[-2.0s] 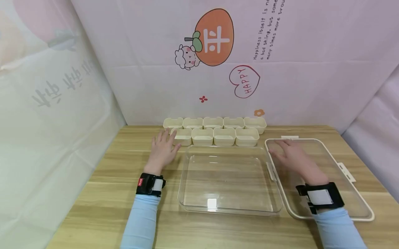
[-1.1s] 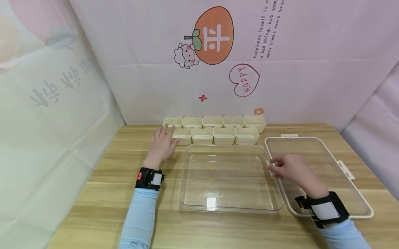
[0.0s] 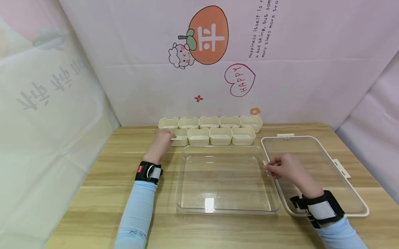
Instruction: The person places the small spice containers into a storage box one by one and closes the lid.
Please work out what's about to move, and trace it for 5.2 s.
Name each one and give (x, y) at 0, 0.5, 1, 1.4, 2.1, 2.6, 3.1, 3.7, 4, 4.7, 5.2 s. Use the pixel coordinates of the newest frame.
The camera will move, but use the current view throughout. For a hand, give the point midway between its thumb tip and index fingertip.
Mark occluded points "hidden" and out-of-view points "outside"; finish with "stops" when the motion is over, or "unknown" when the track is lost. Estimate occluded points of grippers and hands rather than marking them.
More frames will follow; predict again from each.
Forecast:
small cream spice container: (178, 137) (177, 137) (177, 138) (177, 136) (172, 136) (174, 138) (181, 139) (197, 140) (202, 141) (211, 148) (209, 154)
left hand: (178, 140) (178, 140) (178, 140) (177, 139) (172, 139) (175, 141) (182, 142) (194, 144) (199, 145) (208, 150) (202, 156)

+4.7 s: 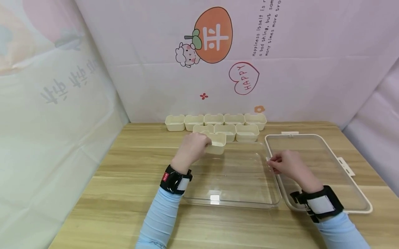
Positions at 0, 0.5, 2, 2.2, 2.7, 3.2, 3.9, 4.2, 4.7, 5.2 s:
small cream spice container: (214, 143) (212, 148) (203, 153) (203, 154) stops
left hand: (211, 145) (205, 151) (202, 151) (201, 151) stops

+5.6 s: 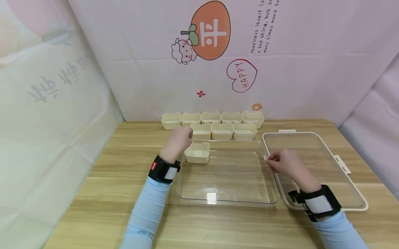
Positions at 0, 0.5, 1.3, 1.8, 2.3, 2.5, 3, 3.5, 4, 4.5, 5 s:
left hand: (192, 140) (191, 127) (191, 128) (194, 133) (195, 134) (196, 135) (197, 135) (196, 136) (196, 135) (195, 133) (193, 132)

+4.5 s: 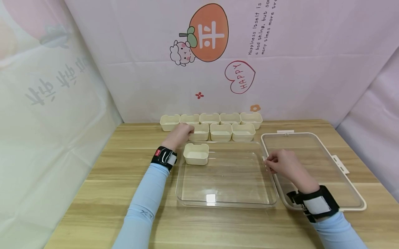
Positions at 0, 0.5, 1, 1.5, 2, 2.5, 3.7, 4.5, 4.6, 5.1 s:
small cream spice container: (199, 133) (198, 129) (198, 128) (201, 127) (204, 126) (209, 130) (222, 135) (229, 142) (230, 142) (231, 146)
left hand: (194, 135) (192, 134) (192, 131) (196, 130) (200, 129) (205, 132) (215, 138) (221, 144) (223, 144) (221, 147)

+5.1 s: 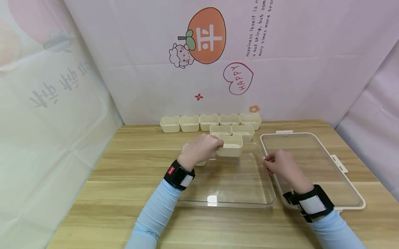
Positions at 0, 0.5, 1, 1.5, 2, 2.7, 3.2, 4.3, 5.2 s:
small cream spice container: (229, 146) (229, 150) (226, 151) (225, 153) (223, 154) stops
left hand: (220, 147) (220, 151) (217, 152) (215, 153) (214, 155) (213, 156) (213, 157) (217, 159) (217, 158)

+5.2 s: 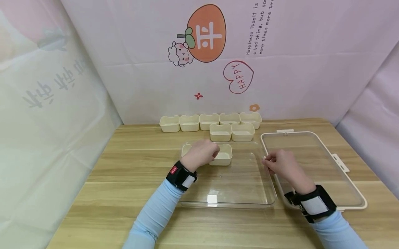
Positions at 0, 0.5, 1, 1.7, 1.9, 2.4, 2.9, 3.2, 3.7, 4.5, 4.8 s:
left hand: (217, 158) (217, 157) (216, 155) (209, 138) (209, 132) (216, 129) (216, 128) (216, 129) (216, 132) stops

